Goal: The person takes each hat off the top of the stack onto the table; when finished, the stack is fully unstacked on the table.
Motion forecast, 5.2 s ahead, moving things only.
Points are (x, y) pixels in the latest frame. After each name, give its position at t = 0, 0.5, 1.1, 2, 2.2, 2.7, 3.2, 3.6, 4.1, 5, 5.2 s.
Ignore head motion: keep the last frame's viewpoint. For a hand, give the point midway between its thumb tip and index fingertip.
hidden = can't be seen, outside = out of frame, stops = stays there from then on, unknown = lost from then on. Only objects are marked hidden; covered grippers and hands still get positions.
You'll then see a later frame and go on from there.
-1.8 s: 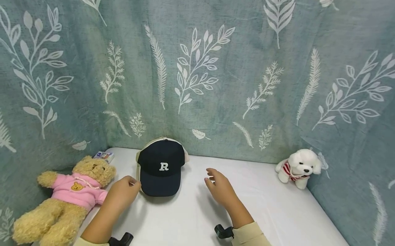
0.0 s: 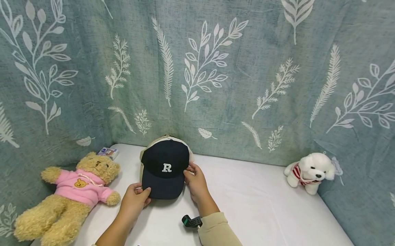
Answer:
navy cap with white R: (165, 167) (168, 169) (176, 173) (195, 175) (200, 175) (210, 176) (217, 176) (215, 178) (213, 179) (210, 178) (210, 177)
left hand: (152, 184) (154, 183) (162, 186) (181, 189) (186, 190) (195, 188) (203, 189) (202, 194) stops
right hand: (191, 165) (193, 165) (200, 169) (218, 171) (222, 171) (231, 172) (237, 174) (236, 177) (234, 179) stops

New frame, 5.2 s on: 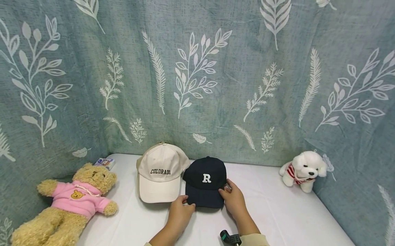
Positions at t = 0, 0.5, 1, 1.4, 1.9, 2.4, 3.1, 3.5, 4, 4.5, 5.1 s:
left hand: (197, 197) (196, 198) (195, 199) (194, 200) (188, 200) (174, 192) (155, 187) (147, 187) stops
right hand: (228, 181) (225, 181) (226, 181) (227, 181) (225, 179) (214, 178) (197, 170) (187, 170) (187, 168) stops

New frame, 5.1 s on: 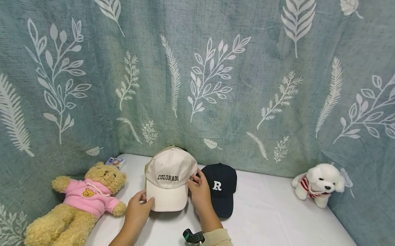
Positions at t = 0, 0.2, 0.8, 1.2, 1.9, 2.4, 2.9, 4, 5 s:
cream Colorado cap: (169, 178) (169, 179) (171, 180) (173, 180) (182, 181) (192, 183) (204, 183) (234, 187) (258, 192)
left hand: (156, 192) (156, 192) (159, 191) (162, 191) (168, 192) (178, 194) (189, 192) (216, 195) (239, 199)
right hand: (198, 172) (198, 171) (198, 173) (199, 172) (208, 172) (217, 175) (230, 177) (258, 183) (281, 189)

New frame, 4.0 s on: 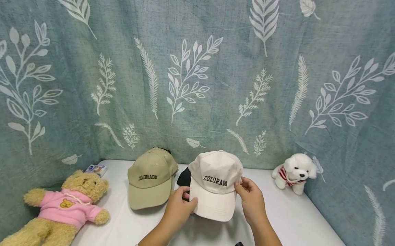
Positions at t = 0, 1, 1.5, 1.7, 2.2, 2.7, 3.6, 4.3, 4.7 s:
cream Colorado cap: (215, 182) (238, 185) (244, 188) (248, 188) (248, 192) (249, 193) (247, 190) stops
left hand: (199, 192) (221, 194) (228, 199) (232, 200) (234, 204) (236, 208) stops
right hand: (239, 177) (261, 181) (266, 184) (270, 186) (271, 189) (272, 190) (266, 190) stops

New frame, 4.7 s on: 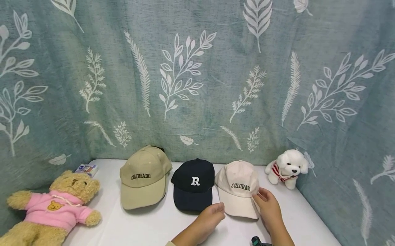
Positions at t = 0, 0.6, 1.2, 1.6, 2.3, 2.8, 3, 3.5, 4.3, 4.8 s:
left hand: (229, 206) (224, 213) (201, 213) (185, 211) (159, 200) (136, 195) (131, 196) (126, 195) (128, 194) (129, 194)
right hand: (259, 188) (258, 183) (236, 183) (220, 183) (201, 181) (189, 178) (186, 176) (176, 175) (168, 177) (167, 178)

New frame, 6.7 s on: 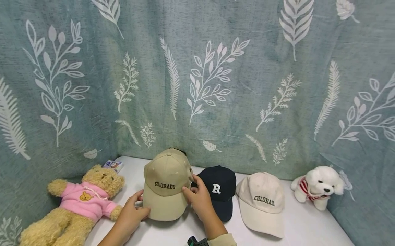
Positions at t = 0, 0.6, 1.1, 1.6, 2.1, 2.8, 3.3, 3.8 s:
khaki Colorado cap: (167, 185) (172, 188) (180, 192) (189, 200) (204, 206) (227, 215) (242, 220) (256, 227)
left hand: (154, 197) (159, 198) (165, 201) (174, 207) (186, 215) (207, 220) (221, 223) (234, 231)
right hand: (192, 177) (197, 180) (205, 185) (215, 192) (229, 199) (252, 207) (266, 212) (281, 219)

